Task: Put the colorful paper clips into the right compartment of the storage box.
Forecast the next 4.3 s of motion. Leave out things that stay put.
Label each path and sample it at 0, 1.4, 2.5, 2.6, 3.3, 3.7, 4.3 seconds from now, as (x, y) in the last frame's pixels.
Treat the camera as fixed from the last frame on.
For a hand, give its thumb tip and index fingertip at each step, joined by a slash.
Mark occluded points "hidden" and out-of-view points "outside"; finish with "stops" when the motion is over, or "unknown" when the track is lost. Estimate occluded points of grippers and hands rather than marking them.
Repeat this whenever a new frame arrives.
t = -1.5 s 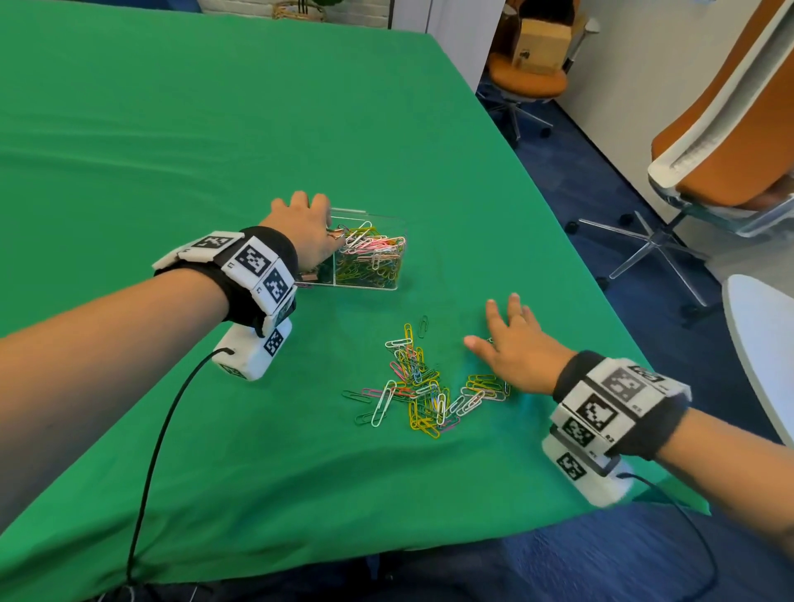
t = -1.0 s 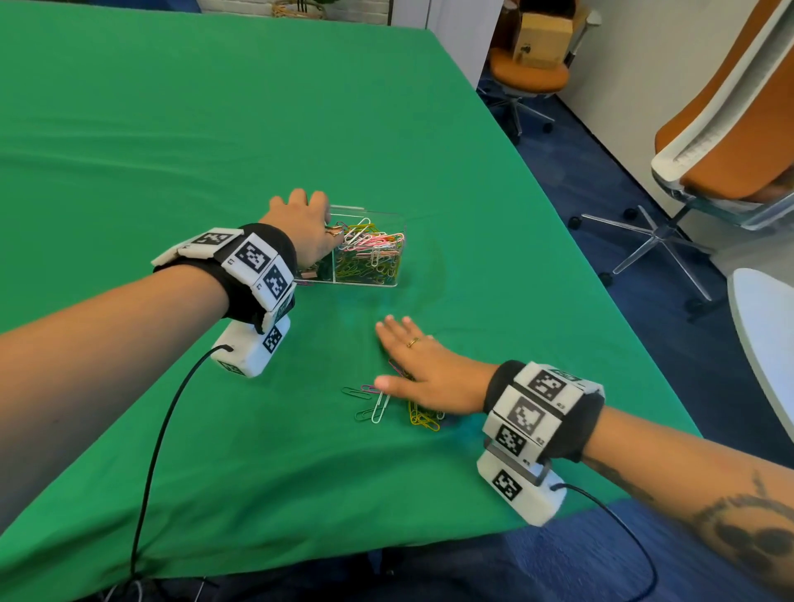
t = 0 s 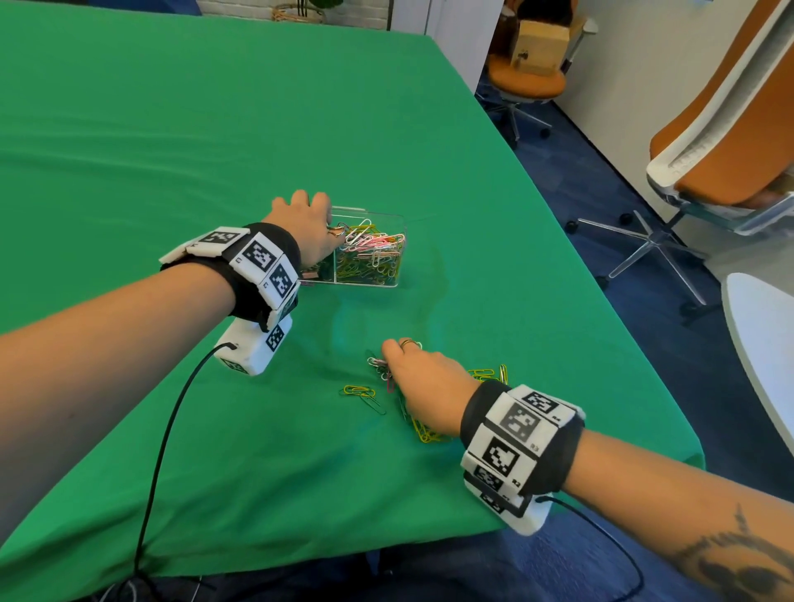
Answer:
handful of colorful paper clips: (382, 367) (375, 236) hidden hidden hidden hidden hidden
left hand: (344, 233)/(322, 219) (345, 232)/(323, 220) (350, 251)/(342, 216) (344, 245)/(341, 214) (378, 296)/(357, 266) (390, 266)/(374, 246) (376, 230)/(380, 209)
right hand: (416, 377)/(393, 362) (439, 304)/(417, 282) (403, 237)/(407, 213) (398, 234)/(401, 211) (388, 297)/(403, 222) (394, 271)/(395, 212) (397, 287)/(405, 208)

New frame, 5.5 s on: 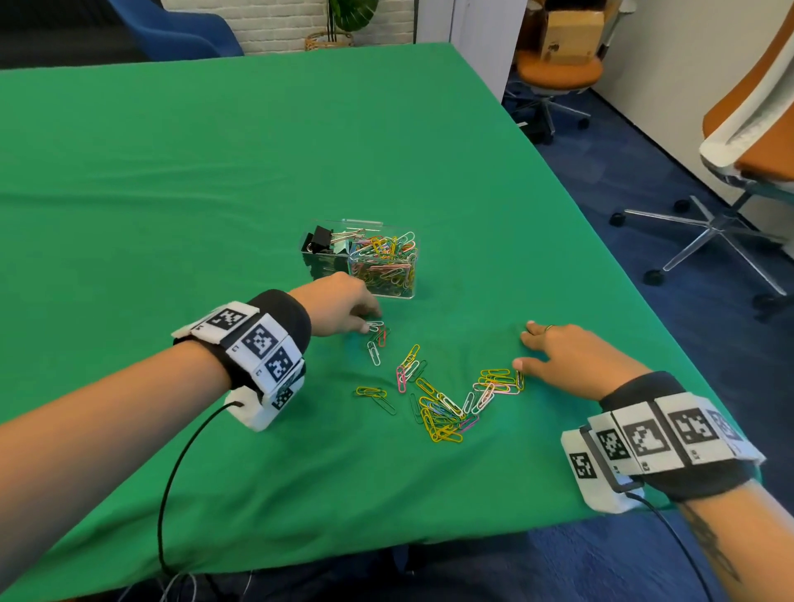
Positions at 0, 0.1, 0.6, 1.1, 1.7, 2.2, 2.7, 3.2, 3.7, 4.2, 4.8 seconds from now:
small bunch of white, orange and green paper clips: (376, 340) (376, 339) (379, 332) (386, 335) (389, 226) hidden hidden hidden hidden hidden hidden
small bunch of yellow, white and green paper clips: (409, 364) (409, 364) (409, 364) (409, 364) (409, 364) (409, 364) (409, 364) (409, 364) (415, 357) (417, 351) (396, 231)
left hand: (372, 326)/(379, 313) (373, 336)/(392, 310) (371, 315)/(379, 310) (384, 343)/(380, 329) (392, 238)/(385, 224) (395, 351)/(388, 324) (387, 359)/(382, 360) (373, 403)/(378, 396) (425, 367)/(408, 340) (402, 356)/(399, 356) (389, 229)/(395, 221)
right hand: (513, 360)/(523, 340) (512, 358)/(521, 337) (513, 357)/(521, 339) (510, 359)/(531, 357) (509, 356)/(526, 349) (510, 359)/(530, 357) (509, 358)/(528, 355) (509, 361)/(518, 340) (507, 362)/(519, 343) (507, 363)/(521, 343) (507, 360)/(516, 336)

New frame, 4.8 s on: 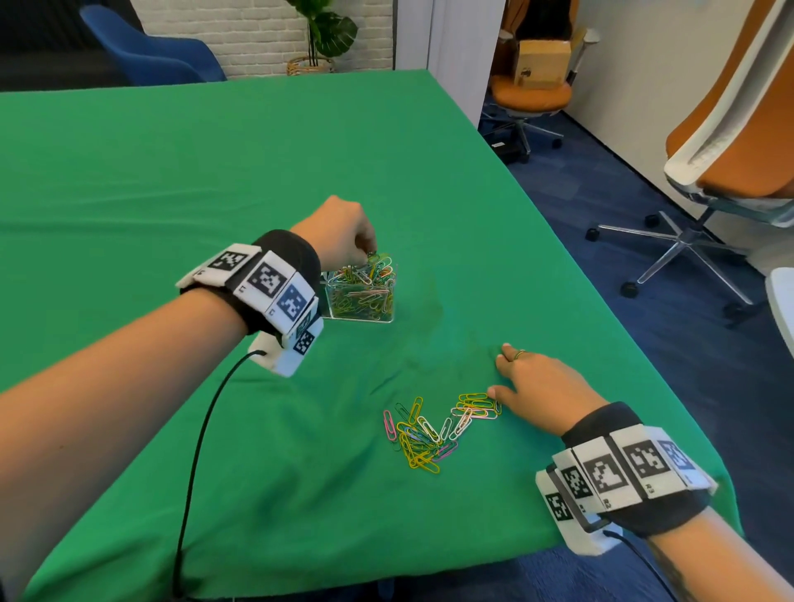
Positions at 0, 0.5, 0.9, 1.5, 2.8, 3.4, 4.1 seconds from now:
pile of colorful paper clips: (434, 431) (434, 431) (435, 426) (446, 420) (418, 408) (409, 402) (366, 242)
left hand: (366, 256)/(373, 248) (409, 330)/(406, 308) (429, 473)/(416, 399) (452, 481)/(438, 387) (391, 427)/(401, 354) (369, 495)/(381, 387) (351, 313)/(327, 258)
right hand: (486, 383)/(495, 358) (488, 383)/(499, 367) (456, 420)/(454, 402) (481, 440)/(469, 406) (394, 424)/(431, 383) (439, 409)/(428, 389) (379, 246)/(374, 246)

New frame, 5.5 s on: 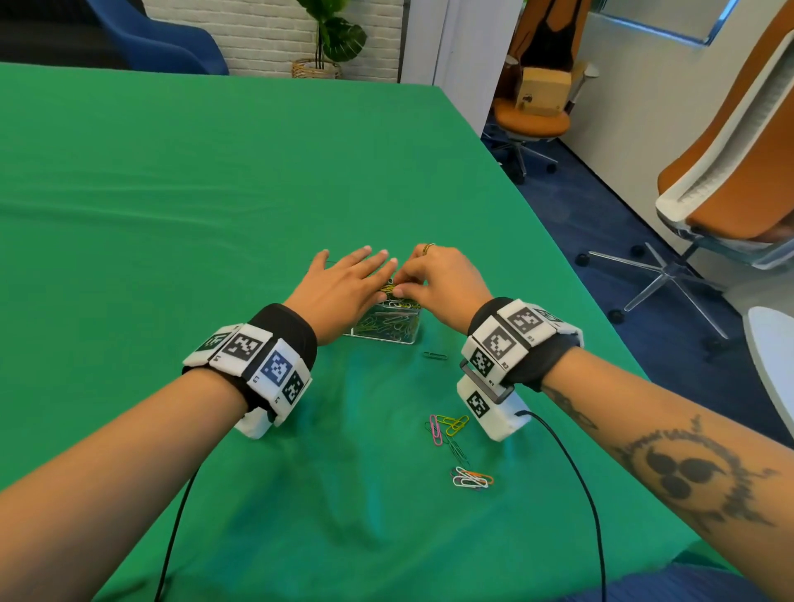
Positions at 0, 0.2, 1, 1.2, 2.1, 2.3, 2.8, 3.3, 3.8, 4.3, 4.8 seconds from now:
few pink and green paper clips: (439, 429) (439, 429) (439, 429) (439, 429) (444, 428) (445, 427) (446, 435) (455, 434) (464, 432) (439, 332) (384, 274)
few white and orange paper clips: (471, 478) (471, 478) (471, 478) (471, 478) (471, 478) (471, 478) (471, 478) (469, 451) (482, 445) (468, 385) (452, 317)
left hand: (384, 293)/(392, 261) (381, 302)/(378, 295) (385, 294)/(390, 278) (391, 296)/(391, 276) (445, 432)/(453, 400) (443, 435)/(442, 411) (442, 446)/(440, 421) (456, 426)/(452, 413) (456, 428)/(454, 424) (439, 341)/(434, 339) (386, 272)/(385, 274)
right hand: (393, 287)/(394, 285) (392, 288)/(393, 285) (405, 283)/(400, 269) (427, 295)/(407, 277) (485, 399)/(477, 398) (463, 429)/(456, 411) (475, 464)/(478, 451) (458, 470)/(462, 437) (480, 451)/(481, 441) (484, 443)/(483, 435) (447, 315)/(447, 309)

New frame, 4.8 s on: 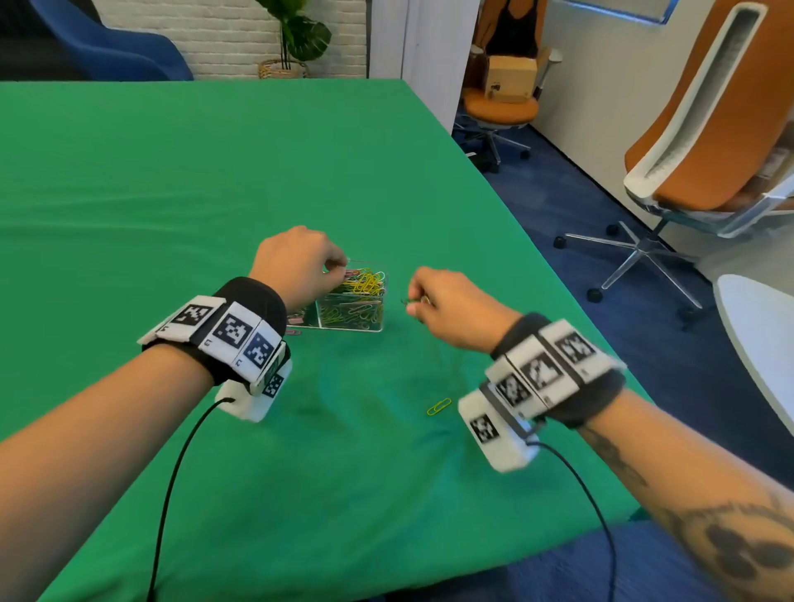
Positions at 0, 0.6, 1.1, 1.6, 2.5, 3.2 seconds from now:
few white and orange paper clips: (411, 300) (356, 276) stops
yellow paper clip: (438, 406) (438, 406) (436, 408) (389, 265) hidden hidden
left hand: (344, 262)/(345, 265) (304, 241)/(320, 243) (391, 370)/(398, 354) (343, 374)/(321, 369) (291, 315)/(269, 259) (289, 335)/(271, 329)
right hand: (405, 299)/(407, 294) (349, 250)/(353, 237) (442, 393)/(434, 375) (398, 272)/(393, 270) (389, 312)/(384, 294) (411, 305)/(411, 281)

